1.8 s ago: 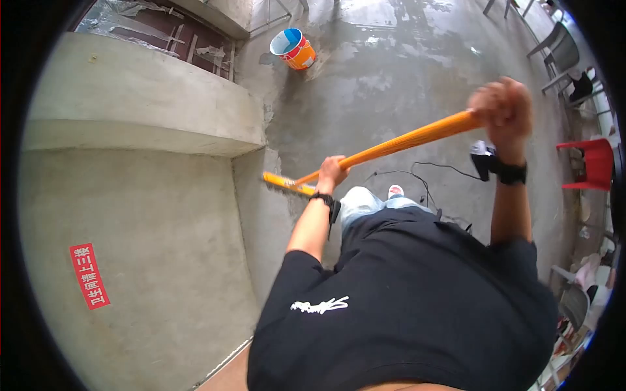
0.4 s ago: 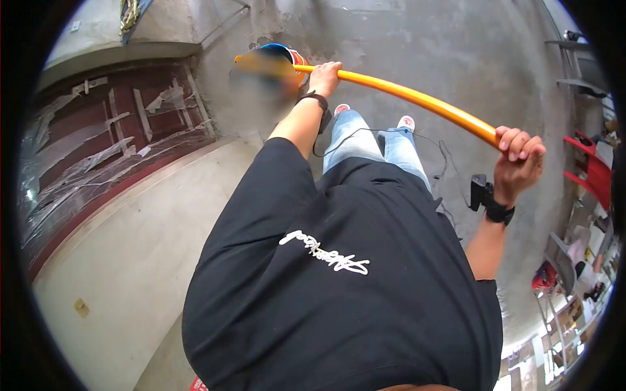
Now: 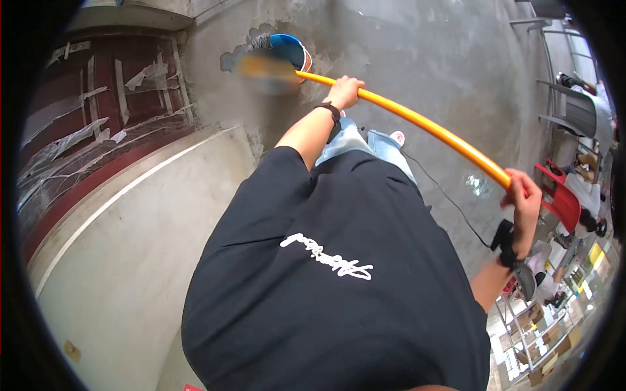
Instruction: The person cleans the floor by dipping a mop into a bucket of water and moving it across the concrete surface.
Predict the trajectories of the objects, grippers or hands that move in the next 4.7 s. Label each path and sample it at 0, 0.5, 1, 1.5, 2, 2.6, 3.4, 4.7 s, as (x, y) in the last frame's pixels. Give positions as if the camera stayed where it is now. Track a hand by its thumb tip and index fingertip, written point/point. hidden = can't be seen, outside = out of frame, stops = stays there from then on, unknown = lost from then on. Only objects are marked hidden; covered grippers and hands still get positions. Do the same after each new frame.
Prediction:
yellow-handled mop with gray strands: (381, 102) (356, 104) (353, 119) (360, 134) (377, 153) (372, 149) (357, 153) (364, 130)
left hand: (357, 93)/(360, 90) (316, 84)/(314, 86) (318, 91)/(326, 94) (332, 101)/(333, 106) (334, 107)/(334, 112) (343, 107)/(342, 114) (335, 114)/(335, 120) (329, 99)/(327, 94)
right hand: (512, 176)/(505, 175) (474, 203)/(484, 201) (452, 212)/(455, 209) (442, 215)/(444, 217) (444, 221)/(446, 224) (435, 241)/(441, 242) (420, 237)/(422, 239) (430, 214)/(434, 213)

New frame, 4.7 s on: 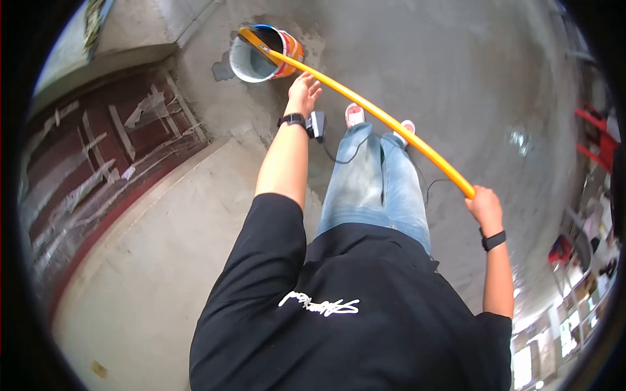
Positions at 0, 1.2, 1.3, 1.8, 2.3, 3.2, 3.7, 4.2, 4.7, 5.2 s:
yellow-handled mop with gray strands: (362, 102) (363, 100) (366, 106) (377, 126) (378, 121) (356, 110) (347, 114) (354, 139) (377, 155) (386, 153)
left hand: (310, 77)/(309, 73) (254, 219)/(252, 211) (247, 224)/(245, 217) (278, 186)/(279, 178) (301, 191)/(302, 185) (293, 111)/(290, 105) (315, 69)/(321, 81) (319, 92)/(316, 100) (326, 97)/(324, 106) (337, 98)/(335, 107)
right hand: (469, 197)/(474, 194) (462, 158)/(468, 156) (460, 169)/(463, 171) (465, 184)/(464, 185) (484, 180)/(479, 180) (460, 210)/(465, 208) (459, 245)/(466, 244) (464, 263)/(471, 264) (466, 241)/(471, 241) (458, 217)/(461, 218)

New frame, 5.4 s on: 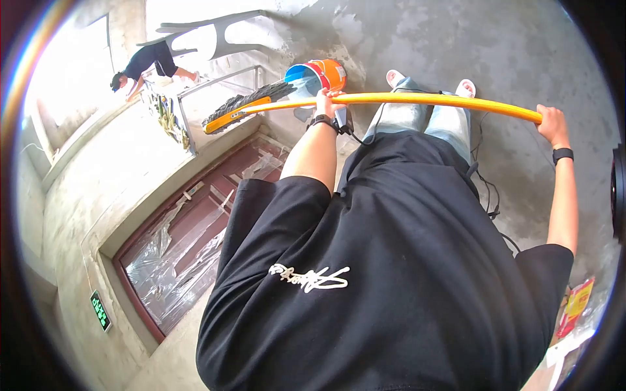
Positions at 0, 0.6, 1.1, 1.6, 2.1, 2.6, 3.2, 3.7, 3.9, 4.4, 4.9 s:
left hand: (327, 87)/(327, 96) (328, 93)/(328, 100) (330, 96)/(330, 104) (332, 100)/(333, 108) (332, 101)/(333, 109) (330, 100)/(331, 107) (331, 98)/(331, 106) (332, 98)/(331, 106) (332, 98)/(332, 106) (334, 98)/(334, 107) (337, 99)/(337, 108)

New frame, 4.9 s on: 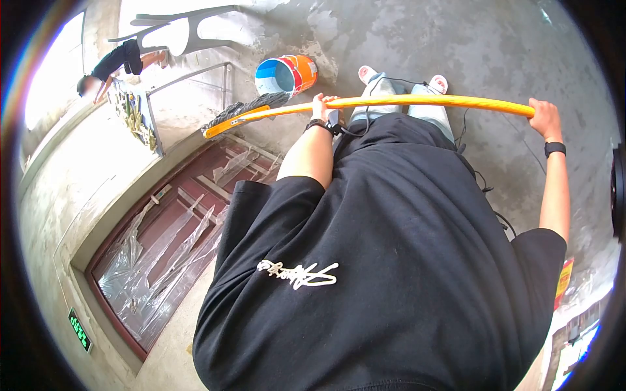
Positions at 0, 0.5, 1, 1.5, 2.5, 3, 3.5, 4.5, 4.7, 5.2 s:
yellow-handled mop with gray strands: (378, 101) (377, 99) (377, 97) (376, 96) (373, 100) (371, 100) (383, 103) (381, 152) (404, 137) (465, 165)
left hand: (321, 93)/(321, 101) (320, 93)/(321, 101) (319, 92)/(321, 100) (320, 93)/(320, 101) (314, 93)/(315, 100) (313, 84)/(315, 93) (312, 77)/(313, 86) (365, 78)/(364, 82) (398, 84)/(400, 86) (474, 156)/(476, 146)
right hand: (533, 111)/(535, 109) (531, 107)/(534, 105) (533, 100)/(536, 98) (532, 96)/(535, 95) (530, 112)/(530, 111) (530, 124)/(533, 127) (543, 140)/(544, 141) (422, 285)/(427, 289) (416, 266)/(427, 270) (488, 248)/(485, 240)

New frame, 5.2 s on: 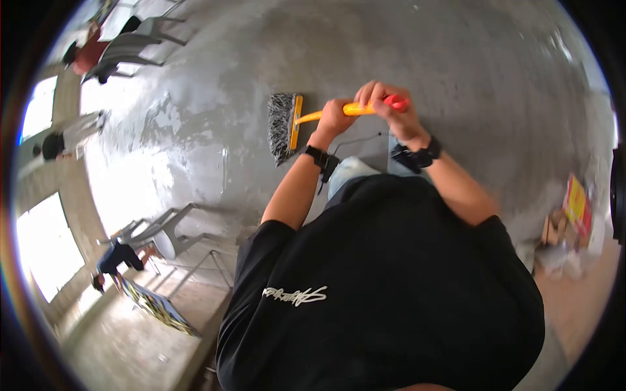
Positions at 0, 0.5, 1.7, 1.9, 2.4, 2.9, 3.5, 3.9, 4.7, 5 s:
yellow-handled mop with gray strands: (335, 111) (443, 38) (452, 297) (442, 281) (455, 224) (481, 36) (495, 23) (514, 64) (535, 197) (537, 169)
left hand: (359, 111)/(355, 106) (461, 41)/(455, 35) (437, 269)/(436, 271) (424, 259)/(429, 260) (427, 206)/(422, 207) (450, 39)/(449, 47) (482, 32)/(478, 30) (497, 57)/(491, 52) (505, 184)/(500, 187) (503, 165)/(501, 161)
right hand: (373, 102)/(376, 108) (526, 22)/(528, 30) (489, 305)/(487, 303) (467, 291)/(467, 287) (505, 228)/(499, 210) (528, 10)/(524, 12) (541, 25)/(542, 26) (560, 39)/(557, 41) (567, 211)/(563, 205) (576, 169)/(571, 164)

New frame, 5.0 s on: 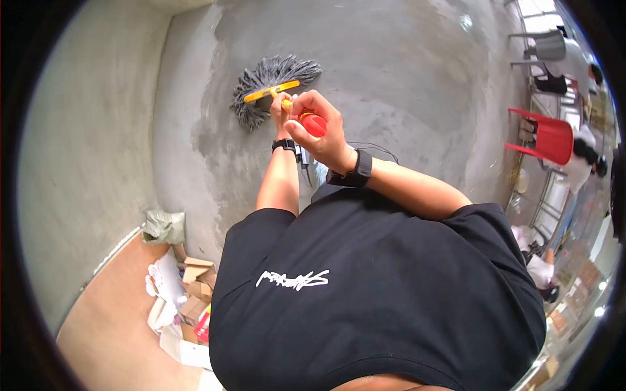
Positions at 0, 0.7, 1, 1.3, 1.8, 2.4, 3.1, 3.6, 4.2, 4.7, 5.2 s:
yellow-handled mop with gray strands: (284, 103) (485, 198) (487, 224) (480, 246) (466, 244) (419, 255) (408, 283) (465, 305) (458, 320) (448, 317) (417, 357)
left hand: (292, 91)/(297, 93) (465, 182)/(464, 179) (468, 210)/(463, 207) (459, 237)/(459, 235) (454, 241)/(454, 237) (411, 234)/(411, 225) (395, 248)/(396, 247) (459, 281)/(457, 279) (449, 311)/(451, 309) (443, 305)/(446, 300) (413, 335)/(413, 333)
right hand: (286, 122)/(297, 117) (524, 241)/(521, 244) (506, 270)/(505, 272) (496, 287)/(491, 289) (487, 299)/(483, 298) (475, 281)/(469, 280) (438, 324)/(439, 322) (466, 342)/(466, 342) (461, 351)/(458, 350) (470, 344)/(467, 345) (441, 376)/(441, 375)

